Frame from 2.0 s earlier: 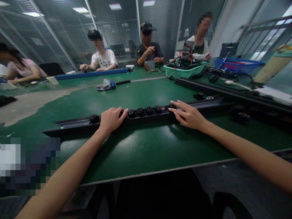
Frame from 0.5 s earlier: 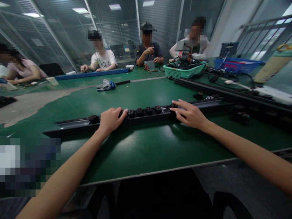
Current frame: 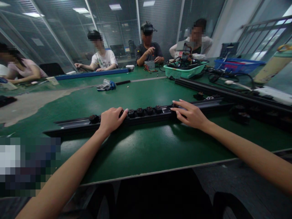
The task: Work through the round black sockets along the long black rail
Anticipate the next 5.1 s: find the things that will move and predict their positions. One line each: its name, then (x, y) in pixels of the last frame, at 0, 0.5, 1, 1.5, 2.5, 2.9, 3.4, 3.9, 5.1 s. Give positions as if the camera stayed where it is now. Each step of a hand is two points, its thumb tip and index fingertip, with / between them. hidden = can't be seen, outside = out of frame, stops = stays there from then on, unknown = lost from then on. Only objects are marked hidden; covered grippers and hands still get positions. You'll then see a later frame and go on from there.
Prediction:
round black socket: (174, 106) (175, 106) (176, 106) (177, 106) (178, 106) (180, 106) (182, 107) (184, 108) (185, 107)
right hand: (177, 114)/(170, 110) (177, 113)/(170, 110) (178, 113)/(171, 110) (178, 112)/(172, 110) (178, 110)/(174, 110) (179, 109)/(176, 110) (179, 107)/(175, 105) stops

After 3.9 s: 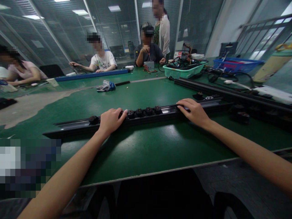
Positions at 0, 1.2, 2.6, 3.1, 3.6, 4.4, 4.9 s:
right hand: (178, 107)/(175, 106) (179, 107)/(174, 106) (181, 106)/(177, 106) (181, 106)/(178, 106) (182, 105)/(179, 106) (184, 105)/(180, 106) (184, 105)/(181, 105)

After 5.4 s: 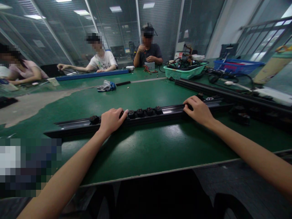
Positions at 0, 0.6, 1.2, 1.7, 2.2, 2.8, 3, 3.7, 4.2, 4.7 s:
round black socket: (189, 106) (190, 106) (191, 105) (193, 105) (195, 104) (196, 103) (196, 103) (197, 103) (201, 102) (203, 102)
right hand: (185, 106)/(182, 106) (186, 105)/(184, 106) (187, 105)/(185, 106) (187, 105)/(187, 106) (187, 105)/(189, 105) (187, 104)/(193, 104) (188, 104)/(195, 103) (190, 103)/(197, 103) (192, 103)/(199, 102) (196, 104)/(201, 102)

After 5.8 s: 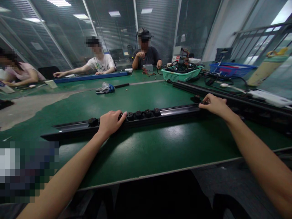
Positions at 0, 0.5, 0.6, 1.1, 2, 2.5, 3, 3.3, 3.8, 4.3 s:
round black socket: (206, 102) (209, 102) (209, 101) (211, 101) (223, 100) (233, 99) (242, 95) (235, 101) hidden hidden
right hand: (199, 105)/(204, 103) (202, 104)/(207, 102) (203, 104)/(207, 102) (205, 103)/(210, 102) (217, 101)/(223, 101) (228, 100)/(232, 101) (233, 94)/(238, 95) (225, 101)/(230, 103) (213, 95)/(212, 93) (158, 113)/(158, 110)

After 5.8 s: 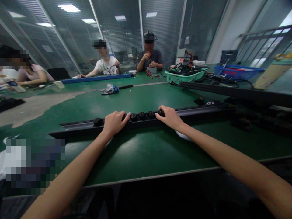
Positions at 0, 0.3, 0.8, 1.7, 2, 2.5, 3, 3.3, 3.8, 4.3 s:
round black socket: (161, 113) (162, 113) (164, 112) (170, 111) (172, 111) (173, 110) (173, 111) (177, 110) (179, 109) (182, 109)
right hand: (156, 114)/(159, 113) (157, 114)/(159, 113) (159, 113)/(161, 113) (166, 112)/(168, 111) (168, 111)/(170, 111) (168, 113)/(170, 111) (169, 112)/(171, 111) (172, 112)/(174, 111) (175, 111)/(177, 110) (177, 111)/(180, 110)

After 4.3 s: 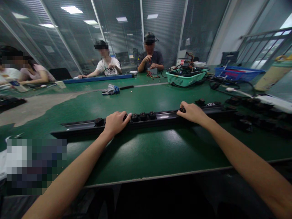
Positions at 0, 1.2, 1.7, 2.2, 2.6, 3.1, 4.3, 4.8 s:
round black socket: (182, 110) (193, 108) (199, 107) (201, 107) (201, 107) (203, 106) (214, 105) (218, 104)
right hand: (178, 112)/(180, 110) (187, 110)/(192, 109) (193, 108)/(198, 108) (196, 110)/(199, 105) (196, 110)/(198, 107) (195, 110)/(199, 108) (206, 107)/(213, 107) (209, 107)/(216, 107)

